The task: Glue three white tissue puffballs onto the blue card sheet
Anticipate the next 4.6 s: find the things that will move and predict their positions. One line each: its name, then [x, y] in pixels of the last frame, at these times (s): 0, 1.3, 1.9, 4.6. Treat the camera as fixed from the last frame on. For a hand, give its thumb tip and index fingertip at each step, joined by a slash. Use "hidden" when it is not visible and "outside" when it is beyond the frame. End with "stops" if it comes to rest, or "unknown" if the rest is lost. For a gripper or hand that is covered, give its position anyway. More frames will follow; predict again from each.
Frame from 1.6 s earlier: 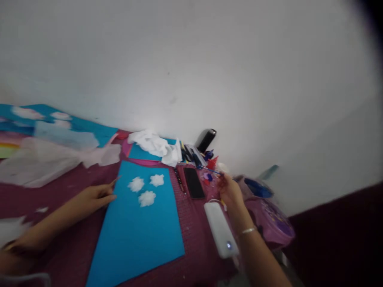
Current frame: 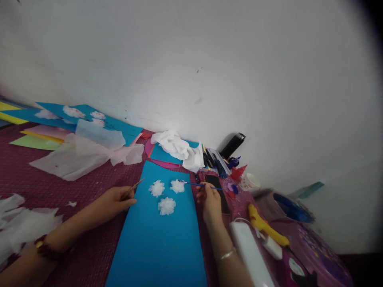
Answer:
thin blue paintbrush: [201, 185] [200, 187] [198, 187] [207, 193]
right hand: [207, 184]/[204, 184] [202, 185]/[198, 186] [205, 183]/[200, 186] [221, 193]/[213, 192]

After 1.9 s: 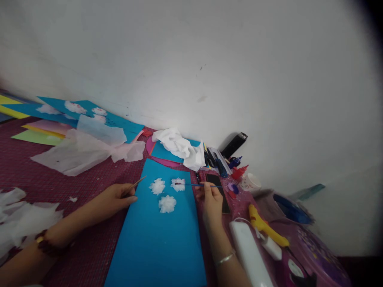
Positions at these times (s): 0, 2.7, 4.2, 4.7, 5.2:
thin blue paintbrush: [199, 186] [207, 192] [204, 188] [207, 189] [205, 192]
right hand: [206, 182]/[201, 184] [222, 192]/[214, 191] [211, 186]/[205, 187] [219, 188]/[214, 188] [216, 189]/[210, 190]

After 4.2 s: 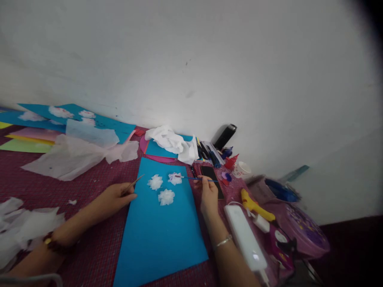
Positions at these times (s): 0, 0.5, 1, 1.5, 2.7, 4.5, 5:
thin blue paintbrush: [198, 179] [201, 179] [200, 182] [201, 181] [199, 181] [245, 176] [238, 178]
right hand: [204, 177]/[199, 178] [212, 178]/[208, 178] [209, 179]/[204, 180] [208, 179]/[203, 179] [207, 179]/[202, 180] [247, 175]/[242, 174] [241, 179]/[235, 178]

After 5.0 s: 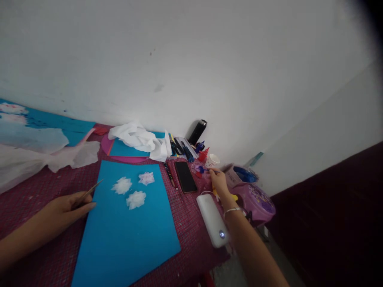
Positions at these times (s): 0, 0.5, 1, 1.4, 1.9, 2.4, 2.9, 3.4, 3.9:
thin blue paintbrush: [209, 170] [209, 168] [150, 183] [148, 184] [146, 182] [150, 180] [155, 183] [151, 182] [148, 186]
right hand: [211, 170]/[207, 169] [209, 169]/[205, 166] [151, 181]/[146, 182] [151, 182]/[146, 184] [148, 183]/[143, 183] [153, 180]/[148, 181] [159, 179]/[153, 182] stops

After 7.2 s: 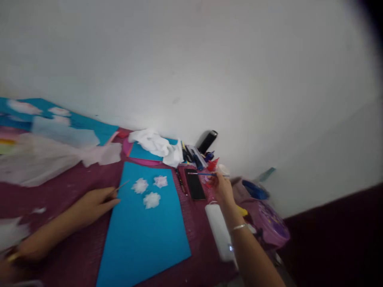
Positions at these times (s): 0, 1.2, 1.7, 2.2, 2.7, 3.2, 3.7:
thin blue paintbrush: [208, 175] [167, 184] [172, 184] [169, 185] [173, 182] [168, 186] [168, 186]
metal tweezers: [119, 189] [119, 188] [120, 187] [119, 188] [120, 187] [107, 176] [107, 179]
blue card sheet with three white puffballs: [145, 222] [145, 222] [145, 222] [145, 222] [145, 222] [135, 211] [134, 211]
left hand: [121, 198]/[112, 202] [120, 199]/[112, 204] [121, 199]/[112, 204] [120, 199]/[110, 203] [120, 198]/[110, 203] [106, 189]/[101, 194] [109, 188]/[101, 193]
right hand: [217, 171]/[213, 174] [174, 182]/[169, 184] [177, 180]/[173, 182] [175, 182]/[171, 184] [180, 179]/[175, 181] [173, 182]/[169, 184] [175, 183]/[172, 185]

